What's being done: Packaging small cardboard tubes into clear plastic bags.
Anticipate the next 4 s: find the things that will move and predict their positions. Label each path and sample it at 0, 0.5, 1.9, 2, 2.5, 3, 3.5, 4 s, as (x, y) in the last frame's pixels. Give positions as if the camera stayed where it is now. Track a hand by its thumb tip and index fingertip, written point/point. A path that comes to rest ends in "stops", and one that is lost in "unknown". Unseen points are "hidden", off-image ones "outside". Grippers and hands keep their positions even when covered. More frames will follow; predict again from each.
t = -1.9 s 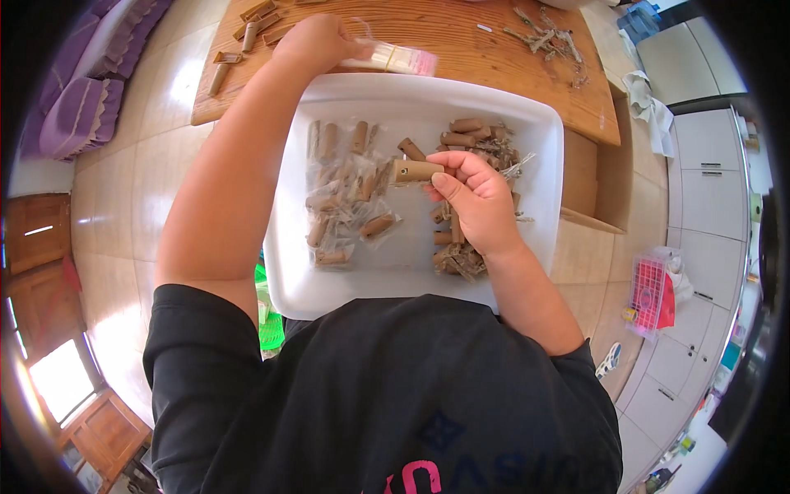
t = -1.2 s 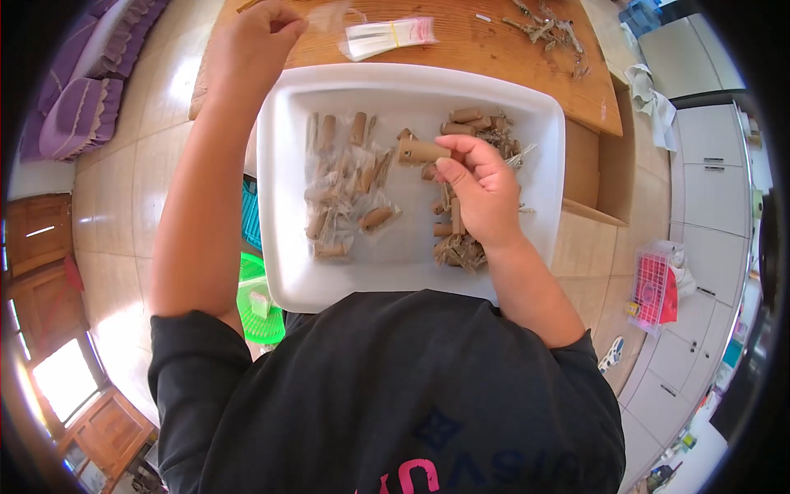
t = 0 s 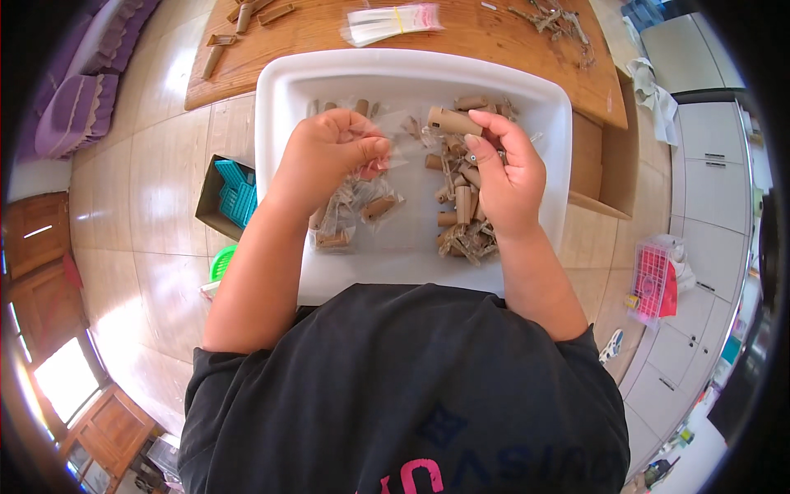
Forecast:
brown cardboard tube: (456, 122) (424, 157) (416, 178) (419, 185) (431, 188) (426, 171) (429, 171) hidden
small clear plastic bag: (397, 133) (396, 173) (419, 178) (423, 185) (436, 185) (427, 169) (428, 169) hidden
left hand: (382, 141)/(377, 141) (413, 174)/(409, 159) (423, 150)/(435, 149) (428, 156)/(439, 152) (435, 159)/(444, 160) (411, 142)/(420, 138) (400, 143)/(415, 141) (353, 123)/(364, 93)
right hand: (471, 137)/(474, 119) (445, 157)/(441, 140) (447, 149)/(455, 131) (435, 151)/(444, 140) (473, 128)/(471, 136) (453, 133)/(447, 130) (458, 135)/(449, 142) (513, 110)/(503, 108)

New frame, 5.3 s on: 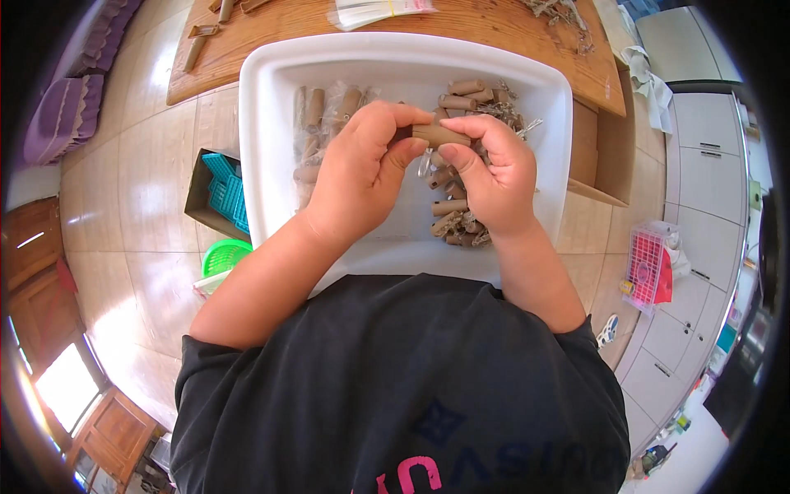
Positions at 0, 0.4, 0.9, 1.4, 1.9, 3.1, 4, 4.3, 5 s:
brown cardboard tube: (441, 136) (416, 108) (399, 92) (390, 94) (405, 106) (402, 101) (415, 110) (420, 122) (427, 116)
small wrapped twine packet: (427, 161) (434, 135) (443, 106) (436, 114) (437, 115) (417, 133) (413, 131) (411, 140) (418, 131)
left hand: (419, 145)/(421, 122) (385, 103)/(399, 100) (361, 84)/(385, 84) (353, 90)/(379, 90) (372, 95)/(395, 97) (363, 89)/(387, 92) (376, 95)/(400, 108) (391, 98)/(407, 115) (361, 6)/(331, 14)
right hand: (442, 147)/(449, 127) (477, 111)/(464, 94) (461, 118)/(464, 84) (469, 116)/(466, 86) (463, 119)/(465, 114) (448, 131)/(446, 136) (440, 140)/(445, 129) (438, 134)/(440, 115) (449, 124)/(447, 109)

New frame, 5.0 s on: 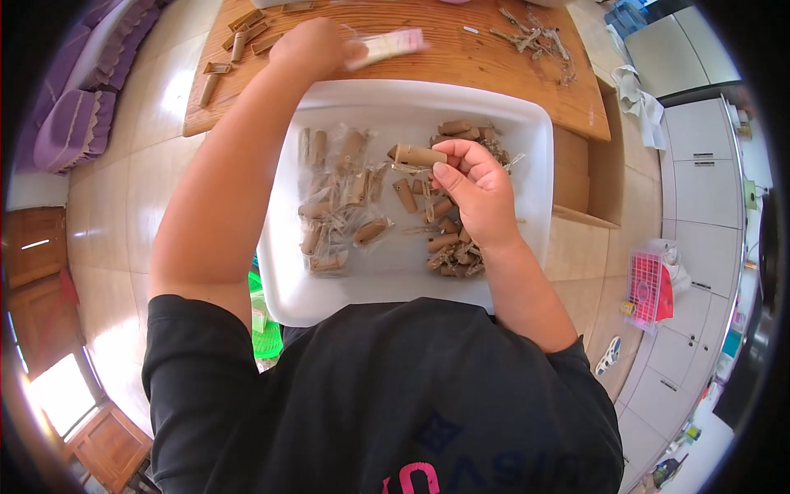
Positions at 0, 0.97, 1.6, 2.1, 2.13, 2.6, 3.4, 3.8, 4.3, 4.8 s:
brown cardboard tube: (420, 157) (439, 149) (416, 191) (400, 199) (399, 201) (399, 207) (389, 191) (404, 197) (402, 198) hidden
small wrapped twine packet: (411, 170) (433, 162) hidden hidden hidden hidden hidden hidden hidden hidden
small clear plastic bag: (354, 40) (391, 157) (399, 207) (405, 204) (405, 204) (402, 205) (395, 192) (406, 197) (405, 199) hidden
left hand: (360, 50)/(333, 58) (380, 169)/(372, 171) (410, 208)/(404, 197) (412, 183)/(413, 183) (410, 180)/(414, 181) (405, 175)/(415, 171) (391, 161)/(398, 155) (390, 162)/(401, 158) (393, 168)/(396, 158) (391, 194)/(411, 179)
right hand: (439, 164)/(437, 149) (461, 160)/(467, 144) (435, 185)/(436, 176) (426, 178)/(421, 172) (424, 180)/(419, 174) (428, 170)/(432, 162) (473, 143)/(462, 146) (431, 167)/(427, 167) (428, 165)/(423, 173) (483, 139)/(478, 131)

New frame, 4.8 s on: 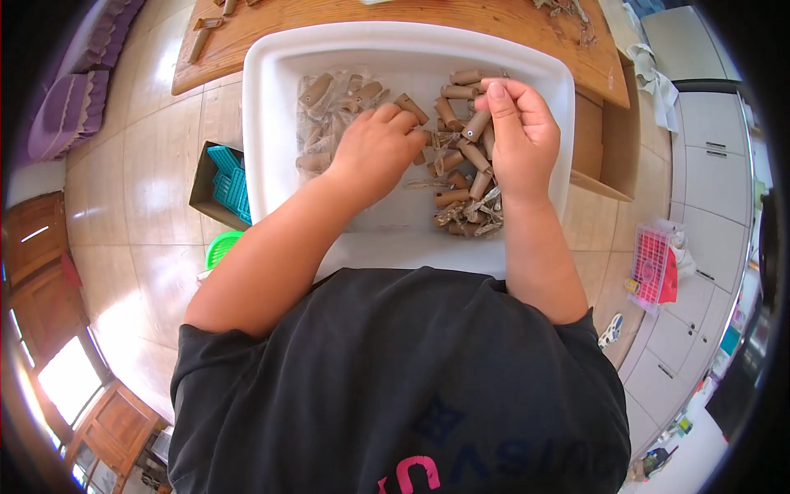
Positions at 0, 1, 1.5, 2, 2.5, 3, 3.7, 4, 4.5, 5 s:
brown cardboard tube: hidden (403, 99) (406, 101) (405, 104) (411, 114) (433, 111) (439, 107) (442, 105) (470, 94) (473, 88)
small wrapped twine packet: hidden (443, 110) (418, 123) (441, 111) (421, 129) (429, 129) (434, 125) (436, 123) (458, 111) (460, 107)
small clear plastic bag: hidden hidden hidden hidden hidden hidden (388, 1) outside (405, 120) (400, 133)
left hand: (396, 145)/(418, 129) (399, 108)/(396, 97) (394, 96)/(404, 104) (409, 116)/(403, 100) (406, 116)/(406, 103) (378, 58)/(370, 41) outside outside (397, 118)/(384, 122) unknown
right hand: (500, 88)/(494, 80) (476, 109)/(472, 95) (461, 133)/(448, 132) (442, 120)/(441, 127) (440, 125)/(441, 102) (448, 115)/(442, 104) unknown

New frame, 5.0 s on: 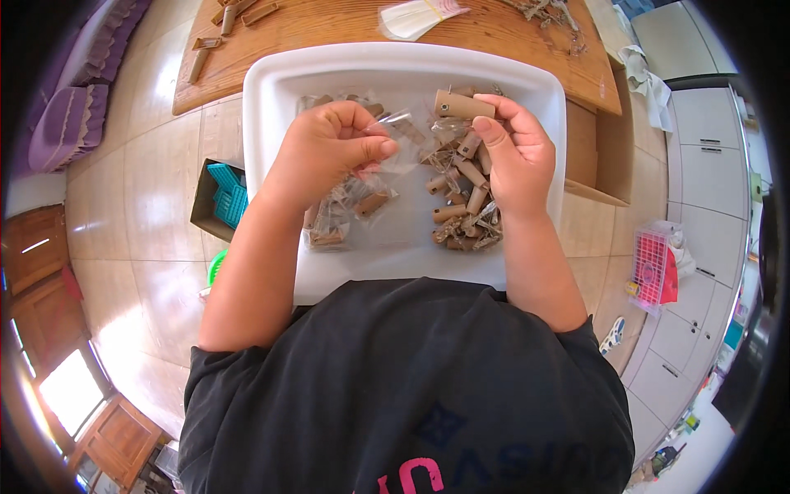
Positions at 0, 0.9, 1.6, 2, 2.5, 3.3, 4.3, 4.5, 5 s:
brown cardboard tube: (465, 106) (431, 143) (419, 142) (390, 162) (401, 166) (410, 166) (409, 153) (410, 149) (415, 158)
small wrapped twine packet: (453, 125) (431, 161) (424, 163) hidden hidden hidden hidden hidden hidden
small clear plastic bag: (396, 153) (387, 176) (395, 169) (388, 170) (413, 161) (410, 168) (414, 152) (415, 147) (419, 159)
right hand: (474, 119)/(478, 98) (449, 147)/(440, 133) (444, 139)/(441, 129) (429, 149)/(424, 139) (459, 120)/(458, 112) (427, 151)/(429, 142) (528, 95)/(516, 96) (451, 119)/(444, 121) (444, 128)/(440, 131)

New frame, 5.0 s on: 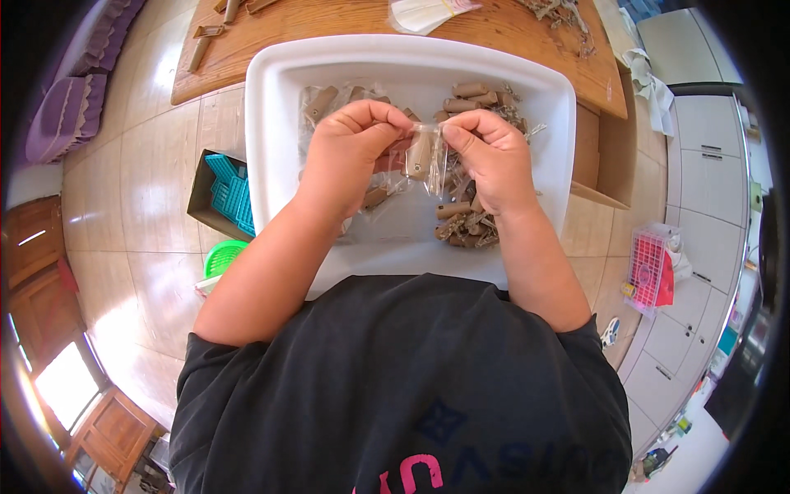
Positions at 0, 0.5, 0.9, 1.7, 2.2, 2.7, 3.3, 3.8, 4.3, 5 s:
brown cardboard tube: hidden hidden hidden (421, 99) (421, 100) (409, 105) (418, 111) (401, 91) (429, 112) (423, 110)
small wrapped twine packet: hidden hidden hidden (444, 120) (432, 126) (446, 144) (437, 134) (419, 115) (437, 145) (457, 123)
left hand: (396, 123)/(407, 121) (402, 122)/(404, 102) (375, 111)/(390, 88) (405, 103)/(410, 95) (401, 94)/(408, 99) (396, 98)/(406, 101) (432, 139)/(433, 107) (413, 116)/(413, 83) (426, 124)/(432, 111) (419, 121)/(416, 109)
right hand: (452, 125)/(447, 127) (443, 128)/(441, 134) (547, 96)/(527, 105) (489, 107)/(479, 97) (459, 126)/(457, 120) (468, 124)/(464, 98) (465, 120)/(455, 100) (461, 122)/(469, 108) (452, 130)/(448, 100) (467, 118)/(461, 106)

